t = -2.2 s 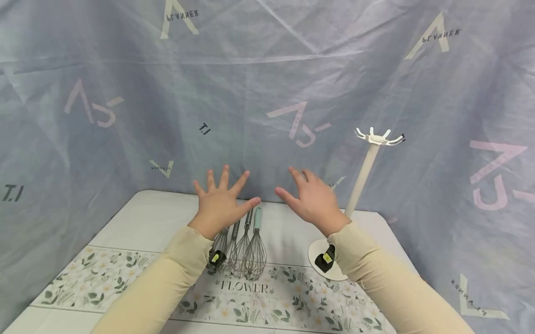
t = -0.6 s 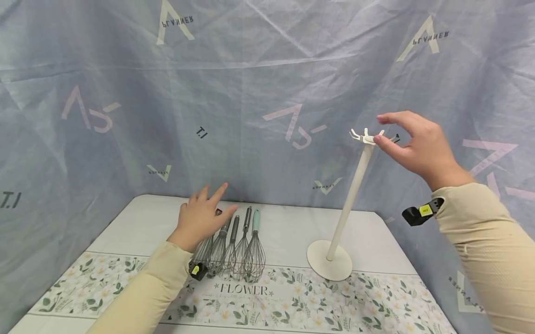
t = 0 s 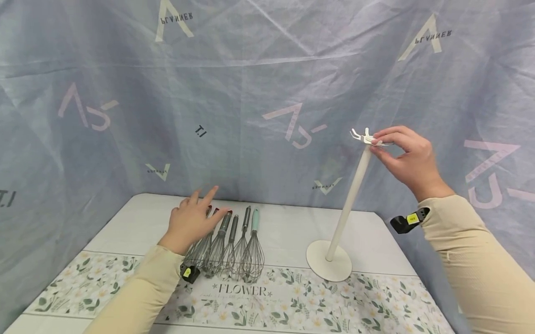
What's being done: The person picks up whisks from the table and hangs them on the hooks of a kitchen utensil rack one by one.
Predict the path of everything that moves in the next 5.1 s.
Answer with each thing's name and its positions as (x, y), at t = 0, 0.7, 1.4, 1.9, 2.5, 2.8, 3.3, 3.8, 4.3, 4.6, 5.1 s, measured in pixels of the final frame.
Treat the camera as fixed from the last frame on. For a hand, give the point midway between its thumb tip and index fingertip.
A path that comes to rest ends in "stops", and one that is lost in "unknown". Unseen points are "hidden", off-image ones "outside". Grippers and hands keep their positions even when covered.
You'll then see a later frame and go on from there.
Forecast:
steel whisk with red cap: hidden (196, 230) (196, 230) (196, 230) (196, 230) (196, 230) (195, 229) (189, 224) (192, 208) (196, 200) (202, 192)
left hand: (222, 198) (195, 203) (188, 207) (192, 215) (197, 222) (200, 224) (198, 224) (191, 217) (195, 200) (197, 192) (202, 183)

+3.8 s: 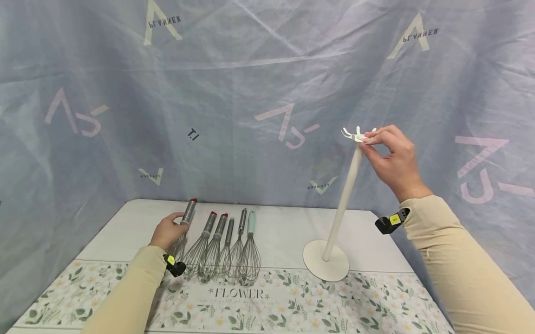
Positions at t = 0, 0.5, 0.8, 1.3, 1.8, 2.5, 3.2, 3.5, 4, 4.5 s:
steel whisk with red cap: (183, 228) (186, 212) (190, 204) (195, 195) (198, 186) (209, 178) (229, 170) (235, 167) (248, 162) (261, 156)
left hand: (186, 221) (189, 204) (191, 196) (195, 186) (198, 177) (211, 168) (231, 162) (237, 159) (251, 153) (266, 147)

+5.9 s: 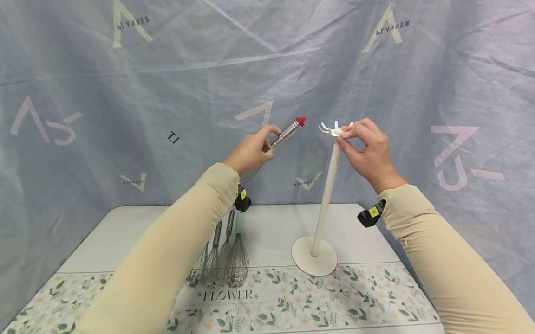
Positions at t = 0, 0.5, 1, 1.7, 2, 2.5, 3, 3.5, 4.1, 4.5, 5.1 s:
steel whisk with red cap: (267, 148) (277, 150) (284, 150) (290, 155) (297, 161) (308, 167) (314, 169) stops
left hand: (277, 143) (286, 144) (292, 144) (298, 151) (304, 155) (312, 161) (316, 174) (318, 180) (319, 182) (316, 186) (301, 195)

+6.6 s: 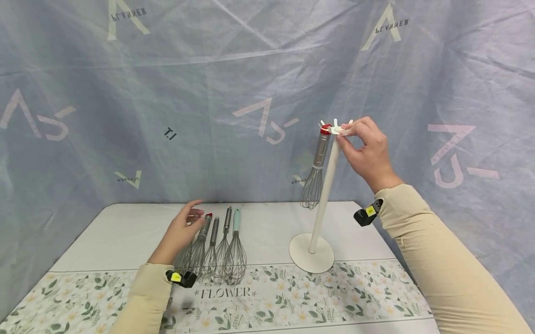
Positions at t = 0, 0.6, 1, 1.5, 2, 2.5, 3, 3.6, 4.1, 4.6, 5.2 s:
steel whisk with red cap: (188, 244) (188, 244) (188, 244) (187, 236) (185, 238) (182, 237) (179, 229) (180, 217) (185, 201) (194, 192) (208, 175)
left hand: (203, 209) (186, 216) (185, 225) (187, 234) (185, 234) (183, 232) (179, 224) (181, 211) (186, 194) (195, 185) (209, 168)

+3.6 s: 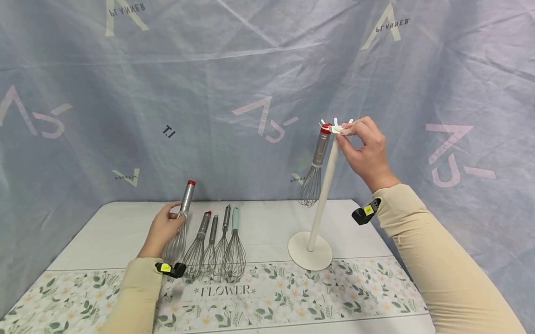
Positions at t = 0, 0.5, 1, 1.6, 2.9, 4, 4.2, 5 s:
steel whisk with red cap: (182, 216) (188, 201) (197, 192) (212, 176) (250, 167) (268, 152) (271, 151) (282, 148)
left hand: (182, 208) (187, 192) (196, 183) (210, 167) (253, 156) (275, 144) (277, 142) (287, 142)

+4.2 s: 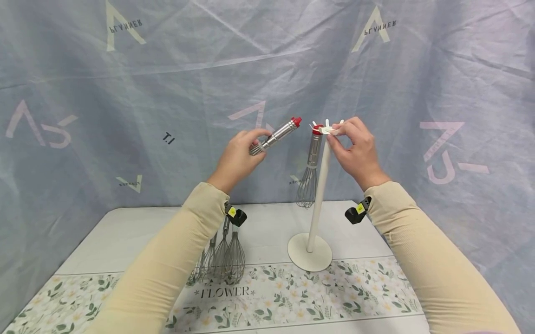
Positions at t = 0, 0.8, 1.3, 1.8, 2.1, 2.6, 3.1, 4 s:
steel whisk with red cap: (257, 150) (266, 148) (268, 152) (271, 159) (275, 163) (283, 169) (298, 174) (305, 171)
left hand: (269, 144) (278, 143) (280, 146) (283, 152) (288, 156) (294, 161) (304, 168) (307, 178)

